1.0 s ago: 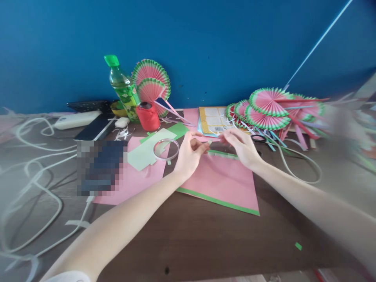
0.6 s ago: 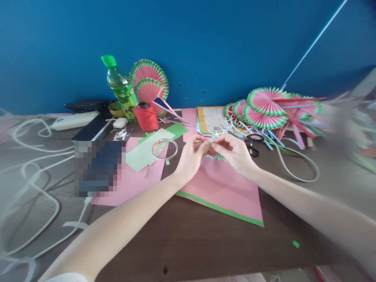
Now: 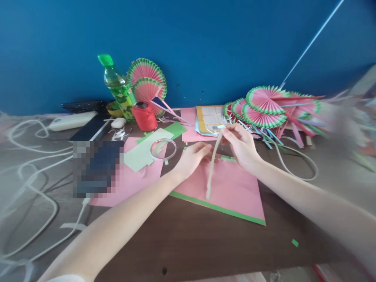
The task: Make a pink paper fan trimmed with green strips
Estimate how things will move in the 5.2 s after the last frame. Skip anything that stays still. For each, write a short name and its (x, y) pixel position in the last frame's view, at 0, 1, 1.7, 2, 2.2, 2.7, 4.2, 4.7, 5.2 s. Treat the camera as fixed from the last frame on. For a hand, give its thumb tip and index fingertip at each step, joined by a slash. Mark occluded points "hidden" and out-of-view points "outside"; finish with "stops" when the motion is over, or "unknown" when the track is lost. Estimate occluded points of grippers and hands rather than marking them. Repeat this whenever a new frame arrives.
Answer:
pale green paper strip: (211, 164) (208, 146) (206, 145) (212, 141) (215, 136) (196, 136) (213, 146) (212, 142) (210, 141)
left hand: (213, 145)/(215, 150) (207, 151)/(214, 150) (206, 154)/(215, 154) (206, 151)/(211, 153) (203, 149)/(209, 150) (196, 144)/(202, 142) (214, 152)/(213, 146) (207, 151)/(208, 143) (201, 147)/(204, 143)
right hand: (221, 130)/(224, 133) (214, 146)/(211, 151) (215, 149)/(211, 153) (221, 138)/(218, 142) (235, 123)/(234, 125) (251, 121)/(250, 123) (216, 136)/(215, 139) (216, 137)/(217, 139) (215, 141)/(217, 139)

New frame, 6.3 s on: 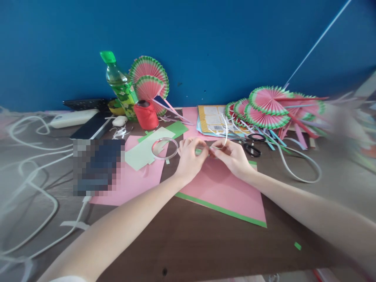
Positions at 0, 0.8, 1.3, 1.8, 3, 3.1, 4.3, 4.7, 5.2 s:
pink paper sheet with green edges: (223, 186) (223, 186) (223, 186) (223, 186) (223, 186) (220, 179) (211, 170) stops
pale green paper strip: (226, 133) (224, 132) (227, 133) (230, 128) (243, 165) (243, 165) (213, 172) (218, 185) (216, 192)
thin white tape backing strip: hidden hidden hidden (199, 137) hidden hidden (216, 143) stops
left hand: (206, 149)/(207, 151) (209, 148)/(209, 152) (208, 148)/(210, 153) (188, 135)/(190, 138) (197, 141)/(202, 139) (199, 139)/(199, 143) (182, 176)/(180, 175) (185, 183)/(182, 181) (182, 187)/(178, 188)
right hand: (211, 149)/(212, 151) (214, 148)/(213, 151) (214, 147)/(214, 151) (216, 143)/(216, 147) (208, 160)/(200, 158) (207, 161)/(200, 160) (233, 176)/(235, 174) (241, 194)/(250, 188) (239, 202)/(249, 196)

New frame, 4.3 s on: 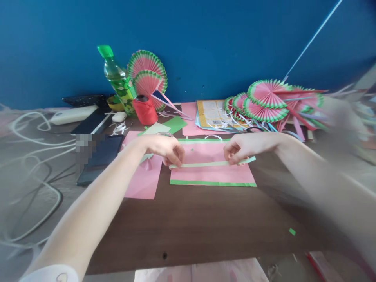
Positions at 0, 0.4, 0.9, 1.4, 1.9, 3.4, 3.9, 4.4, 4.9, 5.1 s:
pale green paper strip: (210, 164) (216, 176) (213, 183) (213, 183) (212, 183) (213, 183) (215, 183) stops
left hand: (181, 168)/(179, 168) (183, 174)/(181, 174) (180, 179)/(177, 180) (183, 182)/(178, 180) (181, 181)/(177, 179) (182, 182)/(174, 177) (180, 169)/(181, 171) (186, 198)/(200, 180) (192, 197)/(202, 181) (209, 194)/(212, 180)
right hand: (230, 167)/(232, 166) (238, 183)/(247, 179) (236, 191)/(246, 186) (235, 191)/(246, 185) (235, 191)/(247, 185) (235, 192)/(245, 185) (234, 190)/(247, 183) (233, 188)/(246, 180) (233, 191)/(246, 181) (232, 191)/(246, 181)

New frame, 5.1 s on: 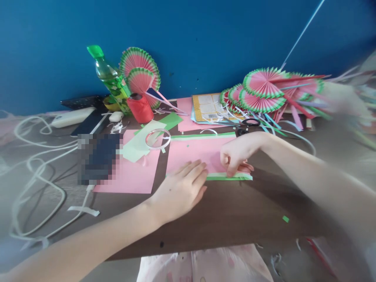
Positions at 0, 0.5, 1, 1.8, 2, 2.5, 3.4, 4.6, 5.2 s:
pink paper sheet with green edges: (204, 156) (204, 156) (204, 156) (204, 156) (204, 156) (204, 156) (204, 156) (204, 156) (201, 163)
pale green paper strip: (211, 175) (222, 174) (220, 173) (220, 173) (219, 173) (220, 173) (220, 172) (217, 176) (205, 187)
left hand: (203, 186)/(206, 174) (213, 198)/(221, 172) (213, 194)/(217, 172) unknown
right hand: (225, 183)/(240, 173) (231, 180)/(243, 173) (231, 179)/(243, 172) (230, 176)/(245, 170) (230, 174)/(243, 164) (233, 173)/(242, 160) (237, 170)/(250, 161) (197, 157)/(182, 152) (184, 133)/(177, 131)

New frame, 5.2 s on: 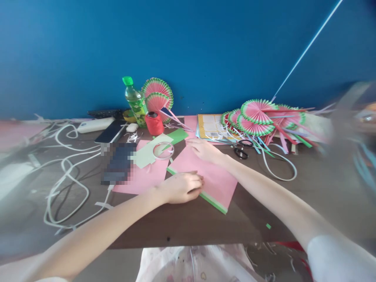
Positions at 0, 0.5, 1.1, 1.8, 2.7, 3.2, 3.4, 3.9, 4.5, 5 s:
pink paper sheet with green edges: (204, 174) (203, 183) (198, 188) (196, 123) (196, 155) stops
pale green paper strip: (206, 194) (188, 199) (177, 197) (175, 130) hidden hidden hidden hidden hidden hidden
left hand: (201, 192)/(204, 194) (177, 168)/(175, 161) (175, 158)/(175, 161) (165, 121)/(178, 110) (183, 175)/(179, 178) (183, 175)/(177, 177) (184, 176)/(177, 178) (182, 176)/(178, 179) (180, 177)/(178, 176) (174, 177)/(199, 180)
right hand: (191, 147)/(184, 145) (199, 145)/(193, 145) (204, 159)/(204, 156) (230, 116)/(217, 112) (213, 172)/(217, 175) (213, 175)/(219, 175) (213, 175)/(218, 176) (212, 176)/(219, 176) (213, 176)/(217, 170) (214, 175)/(215, 172)

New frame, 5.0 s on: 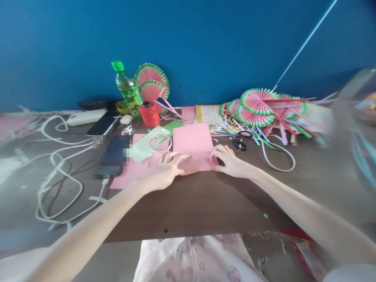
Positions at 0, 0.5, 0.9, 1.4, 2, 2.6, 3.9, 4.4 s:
pink paper sheet with green edges: (193, 147) (193, 148) (193, 147) (194, 148) (194, 148) (194, 146) (200, 179) (198, 184)
left hand: (171, 171)/(196, 173) (175, 171)/(195, 173) (177, 171)/(194, 172) (175, 169)/(191, 172) (170, 171)/(189, 174) (178, 168)/(177, 170) (176, 143)/(178, 144) (174, 151)/(177, 153)
right hand: (212, 168)/(213, 164) (213, 167)/(199, 171) (216, 168)/(201, 173) (216, 169)/(207, 172) (221, 172)/(209, 172) (216, 168)/(212, 170) (211, 141)/(208, 143) (209, 148)/(207, 152)

